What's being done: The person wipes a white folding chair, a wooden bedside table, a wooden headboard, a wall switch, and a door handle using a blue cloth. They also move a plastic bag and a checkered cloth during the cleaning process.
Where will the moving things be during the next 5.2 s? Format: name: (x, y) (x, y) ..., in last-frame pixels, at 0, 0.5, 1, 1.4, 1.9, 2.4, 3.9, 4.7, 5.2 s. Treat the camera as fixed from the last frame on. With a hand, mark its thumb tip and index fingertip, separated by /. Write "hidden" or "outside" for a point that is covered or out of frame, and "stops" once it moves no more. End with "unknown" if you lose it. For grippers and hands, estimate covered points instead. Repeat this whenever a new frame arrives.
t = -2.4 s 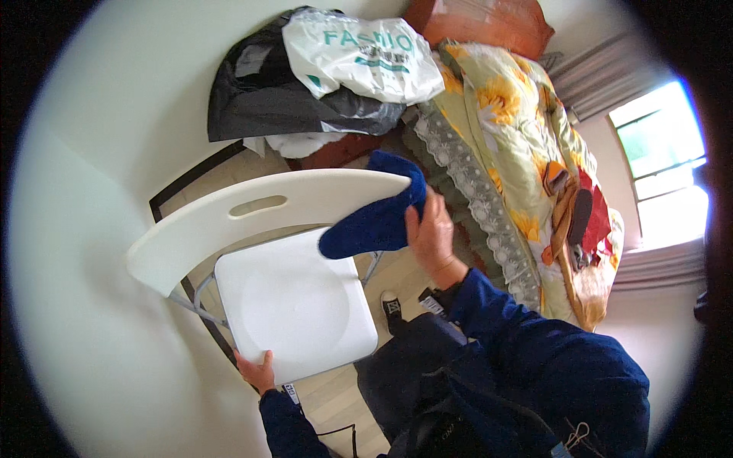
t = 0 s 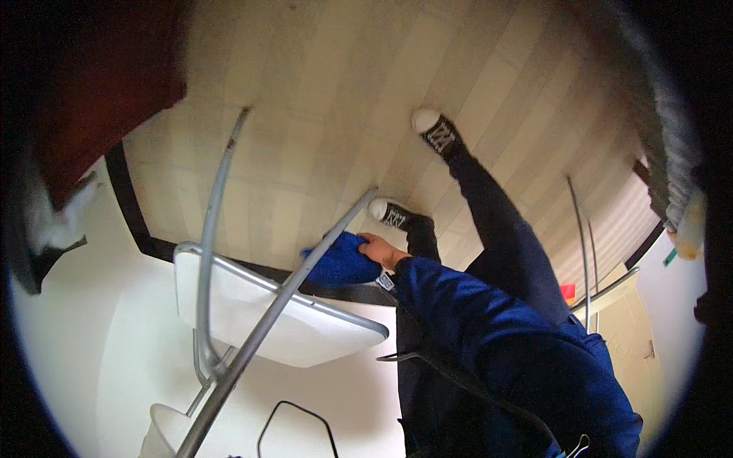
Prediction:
blue cloth: (339, 262) (404, 142) (336, 214) (371, 119) (352, 203) (358, 128) (248, 267) (264, 251) (251, 260)
white folding chair: (266, 321) (160, 397) (201, 437) (228, 357) (249, 346) (303, 314) (248, 368) (298, 364) (282, 373)
right hand: (361, 249)/(356, 236) (410, 166)/(412, 129) (362, 239)/(345, 203) (378, 132)/(370, 112) (393, 200)/(355, 204) (345, 113)/(339, 113) (284, 260)/(256, 274) (328, 287)/(289, 301) (281, 259)/(265, 271)

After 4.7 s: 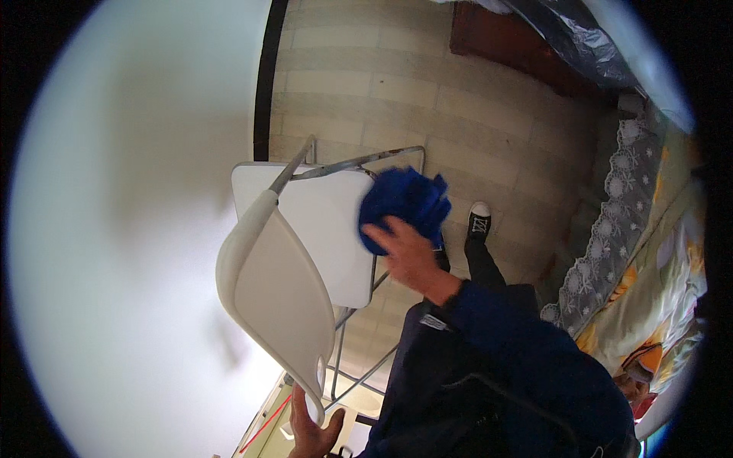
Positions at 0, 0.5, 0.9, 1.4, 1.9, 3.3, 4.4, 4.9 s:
blue cloth: (401, 206) (366, 178) (429, 196) (287, 168) (385, 168) (415, 195) (363, 260) (372, 162)
white folding chair: (307, 246) (303, 240) (305, 246) (315, 249) (313, 231) (296, 265) (316, 294) (338, 298)
left hand: (330, 410)/(306, 382) (319, 391)/(315, 366) (339, 396)/(303, 351) (306, 349)/(276, 303) (300, 383)/(277, 353) (302, 439)/(284, 414) (358, 435)/(347, 419) (354, 444)/(360, 431)
right hand: (389, 252)/(369, 229) (376, 204)/(363, 192) (439, 206)/(442, 191) (313, 207)/(297, 163) (392, 166)/(389, 144) (418, 205)/(414, 197) (391, 277)/(366, 258) (372, 179)/(366, 181)

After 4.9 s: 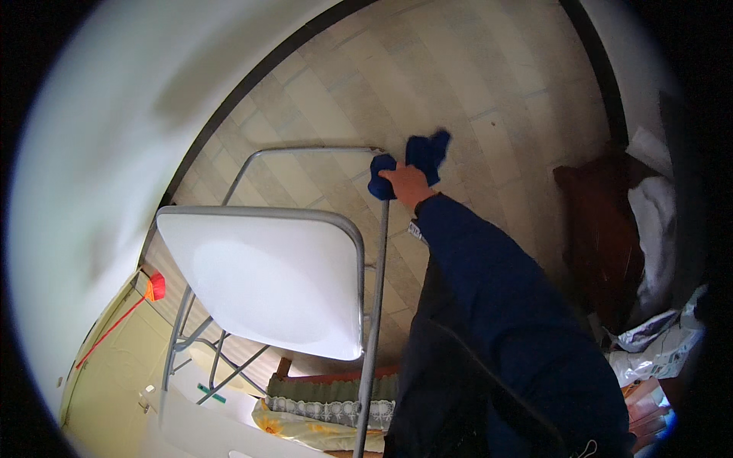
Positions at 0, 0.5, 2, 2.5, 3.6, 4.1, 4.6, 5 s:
blue cloth: (407, 164) (395, 111) (401, 149) (459, 151) (444, 216) (496, 187) (470, 213) (308, 150)
white folding chair: (269, 292) (287, 320) (289, 340) (297, 330) (300, 322) (298, 311) (299, 302) (299, 302)
left hand: outside outside outside outside outside outside/(292, 455) outside outside
right hand: (392, 180)/(380, 173) (389, 120)/(376, 103) (398, 173)/(384, 162) (452, 189)/(455, 186) (439, 201)/(442, 197) (510, 210)/(499, 183) (486, 233)/(470, 197) (319, 163)/(305, 160)

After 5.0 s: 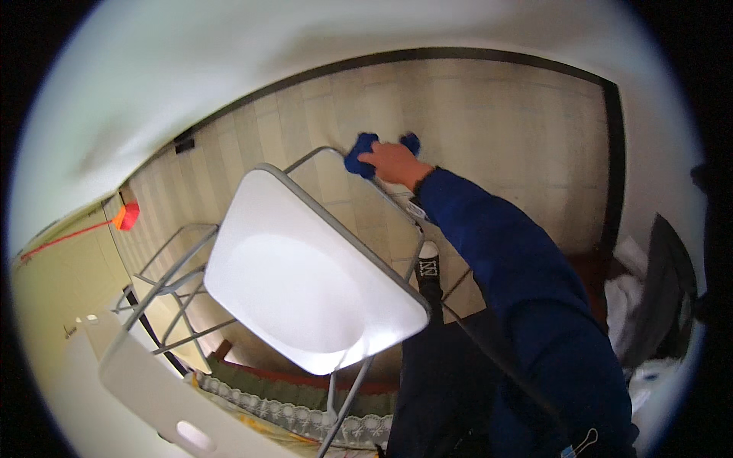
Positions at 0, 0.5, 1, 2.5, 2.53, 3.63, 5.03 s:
blue cloth: (371, 153) (361, 149) (429, 216) (573, 434) (575, 434) (600, 416) outside
white FASHION plastic bag: (651, 384) hidden hidden (619, 416) (619, 407) outside outside
black plastic bag: (664, 292) (664, 292) (664, 292) (664, 292) (664, 292) (664, 292) (628, 351)
left hand: (240, 457)/outside outside outside (562, 441)/(603, 420) (567, 439)/(606, 420) (603, 420)/(623, 404) (670, 390)/(674, 388)
right hand: (376, 169)/(362, 161) (359, 175)/(351, 173) (432, 241)/(425, 237) (602, 429)/(609, 417) (610, 418)/(612, 414) outside outside/(504, 457)

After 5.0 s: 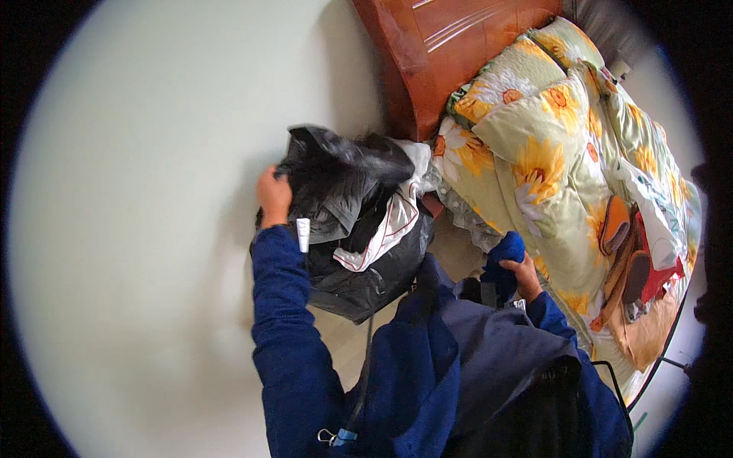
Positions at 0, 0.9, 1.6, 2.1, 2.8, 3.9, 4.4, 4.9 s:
blue cloth: (503, 263) (499, 266) (495, 278) (493, 278) (478, 278) (415, 224) (355, 229) (362, 218)
black plastic bag: (344, 223) (348, 215) (355, 215) (339, 206) (351, 214) (330, 194) (309, 177) (309, 173)
white cotton batting: (421, 166) (421, 166) (421, 166) (421, 166) hidden (382, 227) (347, 224) (352, 226)
left hand: (284, 173)/(277, 166) (365, 246)/(352, 224) (388, 269)/(373, 239) (334, 221)/(325, 223) (378, 255)/(369, 239) (315, 234)/(310, 229) (295, 231)/(287, 223) (302, 229)/(294, 227)
right hand: (502, 264)/(506, 249) (492, 275)/(500, 252) (490, 291)/(498, 269) (487, 289)/(494, 270) (473, 288)/(479, 268) (412, 230)/(434, 199) (349, 214)/(349, 200) (354, 214)/(354, 200)

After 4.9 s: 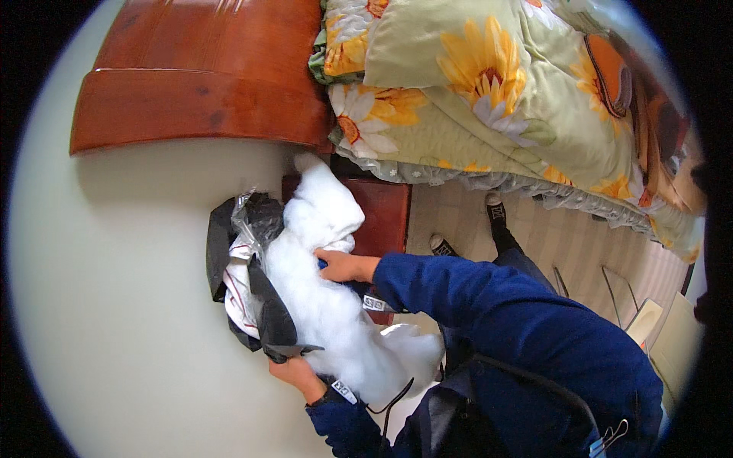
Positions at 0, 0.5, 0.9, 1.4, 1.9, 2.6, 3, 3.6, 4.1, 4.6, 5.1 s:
blue cloth: (330, 269) (382, 273) (580, 196) (653, 160) (698, 233) (468, 245) (419, 210) (488, 262) (500, 260) (485, 249) (499, 258)
black plastic bag: (250, 275) (198, 301) hidden (504, 9) (549, 24) (556, 128) stops
white cotton batting: (326, 286) (359, 292) (593, 68) (629, 112) (652, 182) stops
checkered cloth: hidden hidden hidden hidden hidden (434, 218) (434, 218) (434, 218) (438, 214) (451, 256) (437, 260)
left hand: (283, 339)/(277, 337) (302, 405)/(268, 392) unknown
right hand: (318, 276)/(310, 256) (365, 299)/(347, 260) unknown

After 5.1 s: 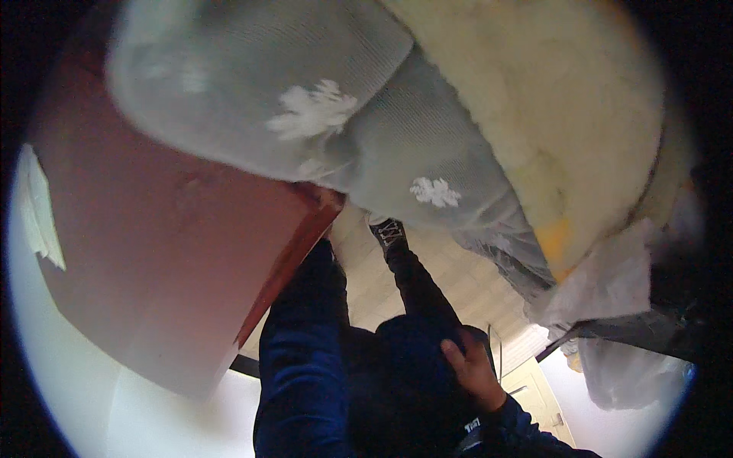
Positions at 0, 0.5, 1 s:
blue cloth: (421, 347) (431, 365) (393, 421)
checkered cloth: (319, 366) (277, 451) (95, 232)
left hand: (336, 215)/(332, 213) (268, 394)/(251, 367) (67, 201)/(60, 194)
right hand: (442, 342)/(447, 333) (450, 361)/(463, 347) (428, 432)/(438, 397)

